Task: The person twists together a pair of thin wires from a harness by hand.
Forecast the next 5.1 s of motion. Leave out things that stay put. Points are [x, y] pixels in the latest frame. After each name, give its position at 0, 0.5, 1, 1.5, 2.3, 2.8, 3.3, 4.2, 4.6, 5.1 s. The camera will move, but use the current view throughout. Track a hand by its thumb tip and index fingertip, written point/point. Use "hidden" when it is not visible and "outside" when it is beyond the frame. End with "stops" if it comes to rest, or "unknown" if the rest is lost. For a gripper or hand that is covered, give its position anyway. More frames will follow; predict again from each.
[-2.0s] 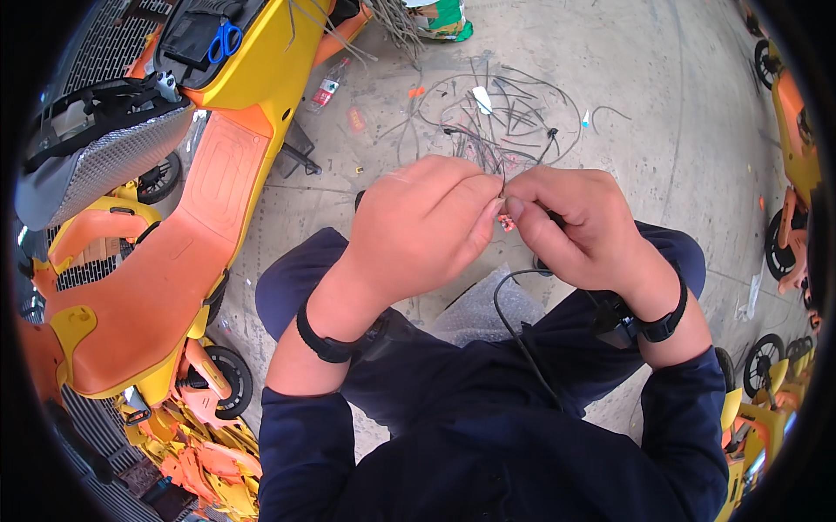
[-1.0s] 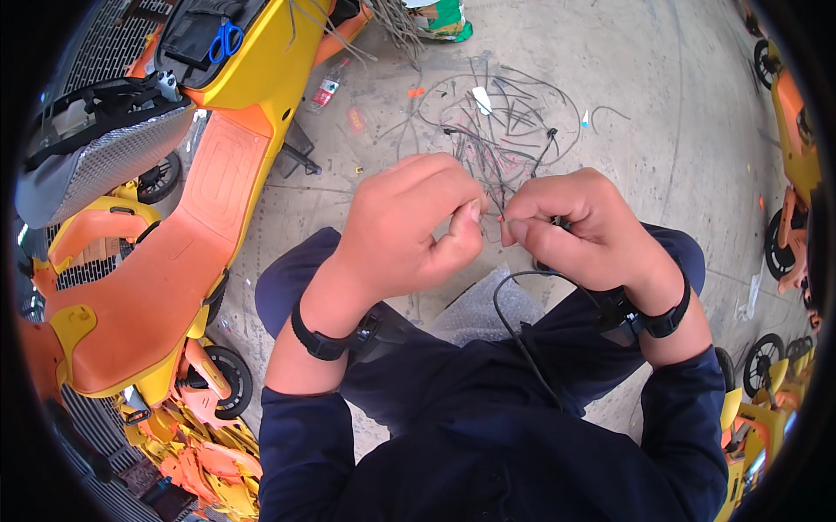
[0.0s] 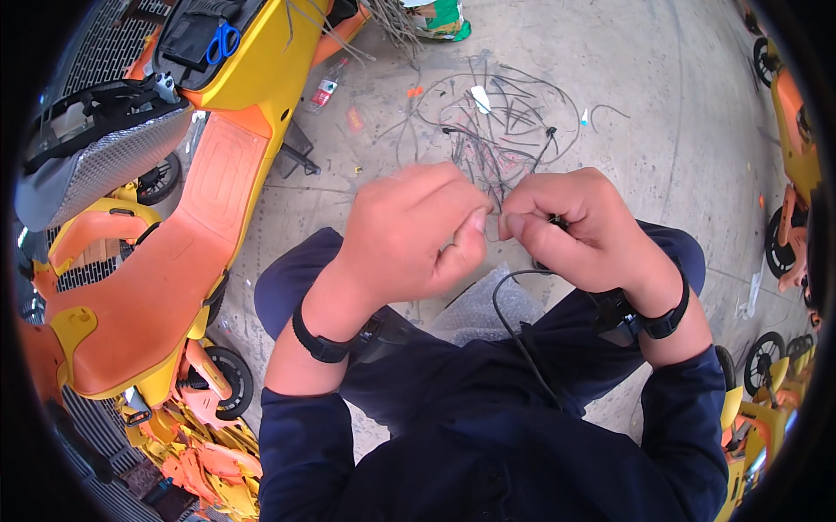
thin black harness wires: [498, 213] [501, 206] [504, 204] [499, 193] [492, 188] [493, 202] [503, 190] [502, 197] [503, 210] [502, 218]
left hand: [466, 213]/[471, 207] [472, 224]/[480, 214] [488, 201]/[496, 186] [481, 199]/[483, 192] [476, 196]/[468, 203] [477, 200]/[468, 207] [478, 194]/[471, 165] [480, 221]/[490, 201] [485, 227]/[486, 213] [479, 232]/[487, 224]
right hand: [525, 230]/[519, 237] [520, 230]/[524, 233] [534, 223]/[527, 238] [522, 198]/[514, 194] [517, 196]/[508, 182] [515, 224]/[509, 230] [524, 220]/[509, 229] [524, 226]/[519, 221] [531, 232]/[521, 230] [526, 235]/[522, 244]

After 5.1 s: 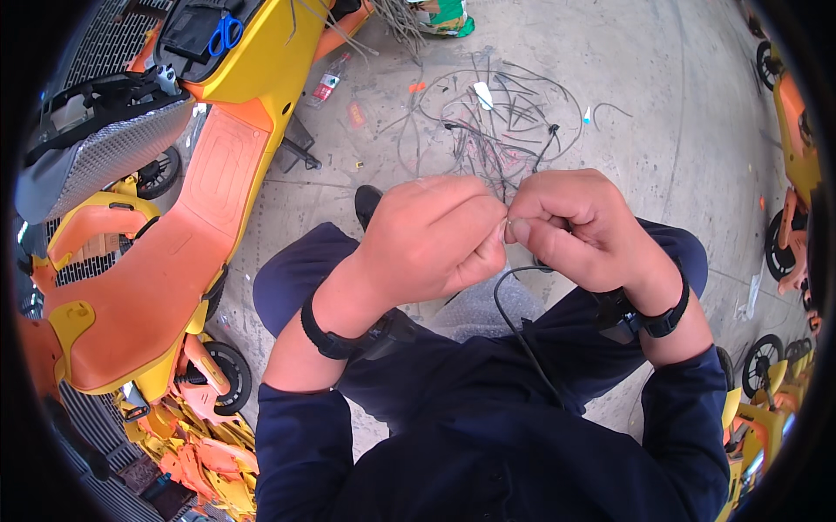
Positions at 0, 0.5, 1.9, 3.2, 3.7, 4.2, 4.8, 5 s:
thin black harness wires: [507, 211] [511, 222] [506, 245] [518, 218] [508, 229] [512, 238] [513, 249] [517, 236]
left hand: [484, 225]/[492, 217] [492, 227]/[500, 218] [488, 244]/[487, 238] [496, 236]/[496, 236] [487, 226]/[493, 216] [494, 248]/[496, 234] [494, 253]/[494, 249] [506, 247]/[503, 239]
right hand: [531, 229]/[527, 238] [536, 225]/[529, 242] [530, 247]/[528, 257] [540, 230]/[532, 242] [533, 234]/[527, 233] [542, 249]/[538, 250] [534, 255]/[536, 265] [539, 250]/[533, 258]

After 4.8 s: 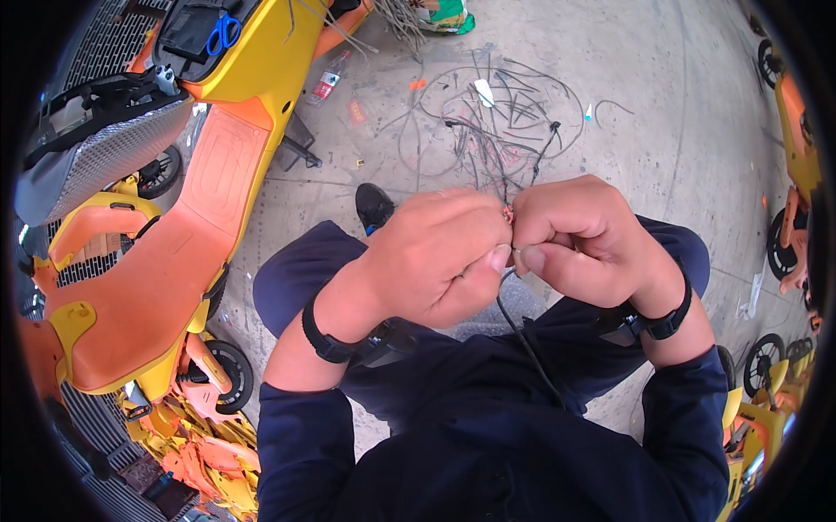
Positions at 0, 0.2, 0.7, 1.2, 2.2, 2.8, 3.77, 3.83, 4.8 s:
thin black harness wires: [513, 248] [517, 236] [513, 203] [516, 218] [507, 183] [504, 187] [507, 182] [510, 180] [509, 172]
left hand: [494, 252]/[494, 249] [506, 246]/[502, 238] [493, 217]/[496, 199] [473, 217]/[501, 202] [484, 185]/[498, 167] [488, 196]/[493, 179] [488, 191]/[498, 173] [493, 192]/[501, 171] [495, 179]/[491, 150]
right hand: [535, 254]/[536, 265] [539, 249]/[533, 258] [540, 215]/[533, 218] [529, 226]/[514, 246] [519, 205]/[510, 188] [522, 209]/[508, 196] [525, 200]/[516, 199] stops

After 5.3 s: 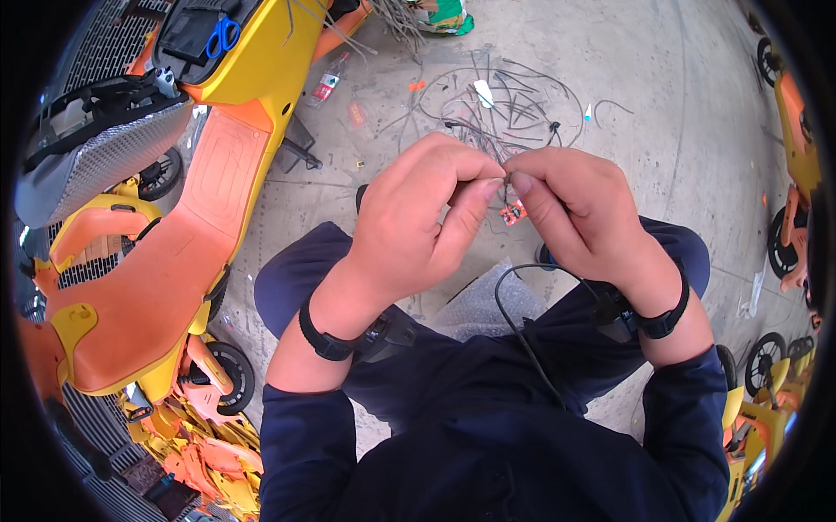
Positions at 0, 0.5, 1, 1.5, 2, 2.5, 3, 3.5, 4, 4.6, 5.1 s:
thin black harness wires: [506, 179] [510, 175] [509, 176] [503, 188] [503, 201] [502, 214] [504, 203] [508, 227] [510, 183] [501, 172] [492, 184]
left hand: [487, 183]/[491, 173] [485, 178]/[485, 156] [480, 191]/[503, 165] [484, 203]/[488, 185] [480, 209]/[487, 202] [484, 216]/[487, 210] [496, 214]/[483, 208] [497, 218]/[483, 229] [499, 198]/[497, 169] [473, 182]/[475, 176] [478, 180]/[482, 196]
right hand: [526, 181]/[517, 177] [527, 200]/[512, 207] [525, 197]/[520, 191] [517, 211]/[518, 210] [524, 222]/[517, 232] [531, 229]/[520, 239] [524, 225]/[518, 224] [528, 238]/[515, 254] [525, 199]/[509, 198] [522, 175]/[516, 164] [513, 184]/[504, 170]

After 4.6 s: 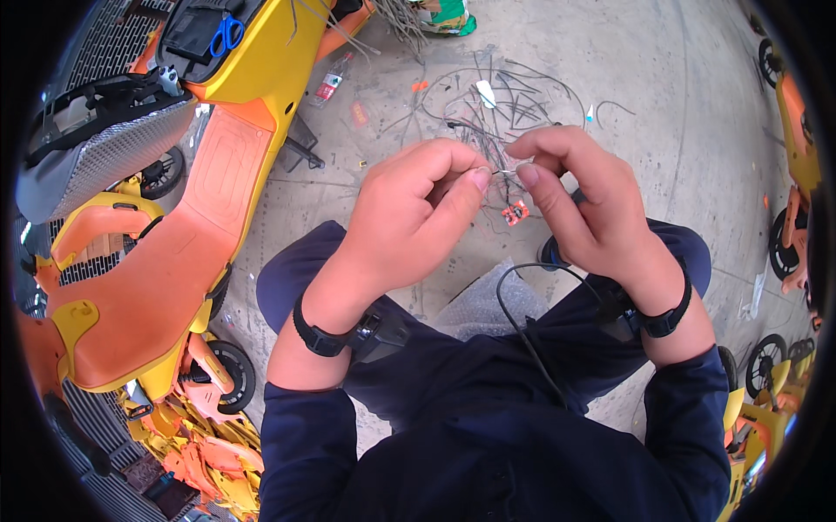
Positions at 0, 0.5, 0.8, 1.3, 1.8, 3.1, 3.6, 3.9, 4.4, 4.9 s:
thin black harness wires: [504, 171] [495, 183] [496, 184] [506, 176] [509, 175] [502, 195] [498, 195] [500, 200] [495, 195] [503, 215]
left hand: [476, 181]/[478, 174] [482, 179]/[485, 194] [485, 191]/[485, 208] [479, 168]/[482, 166] [494, 181]/[498, 162] [497, 197]/[476, 200] [487, 186]/[470, 205] [486, 182]/[482, 215] [473, 170]/[476, 210] [477, 188]/[484, 229]
right hand: [525, 175]/[519, 164] [516, 183]/[507, 169] [524, 183]/[511, 173] [527, 191]/[512, 196] [525, 186]/[520, 185] [523, 205]/[513, 195] [522, 199]/[512, 194] [526, 206]/[515, 204] [517, 201]/[504, 199] [522, 214]/[510, 228]

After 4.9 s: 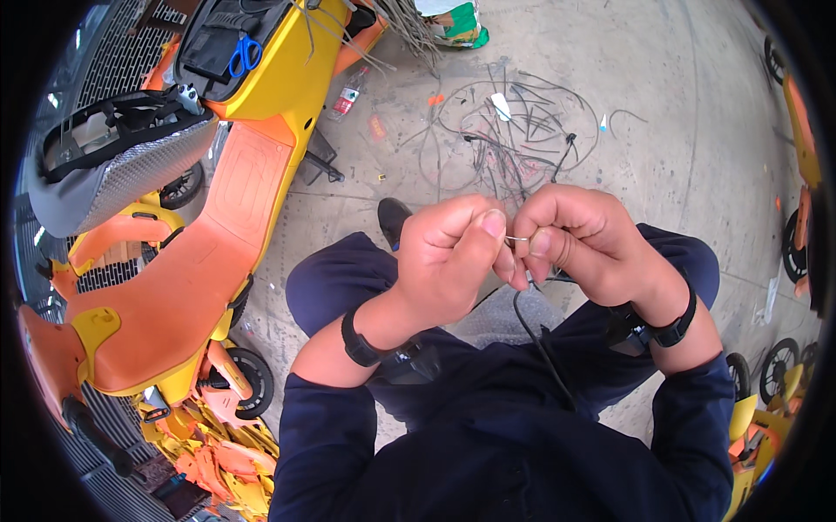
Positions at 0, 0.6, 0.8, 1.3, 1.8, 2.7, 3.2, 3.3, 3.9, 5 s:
thin black harness wires: [516, 239] [531, 220] [533, 215] [528, 215] [521, 221] [513, 210] [514, 211] [513, 211] [513, 234] [519, 211]
left hand: [492, 215]/[499, 252] [472, 195]/[492, 196] [494, 206]/[502, 176] [508, 219]/[516, 198] [511, 218]/[511, 198] [491, 214]/[506, 199] [501, 221]/[506, 207] [500, 220]/[506, 207] [494, 230]/[496, 228] [503, 220]/[499, 220]
right hand: [534, 238]/[522, 251] [550, 222]/[535, 227] [553, 219]/[538, 219] [552, 225]/[539, 221] [548, 233]/[537, 234] [535, 230]/[524, 210] [537, 223]/[525, 212] [535, 220]/[523, 209] [537, 235]/[522, 242] [538, 212]/[527, 204]

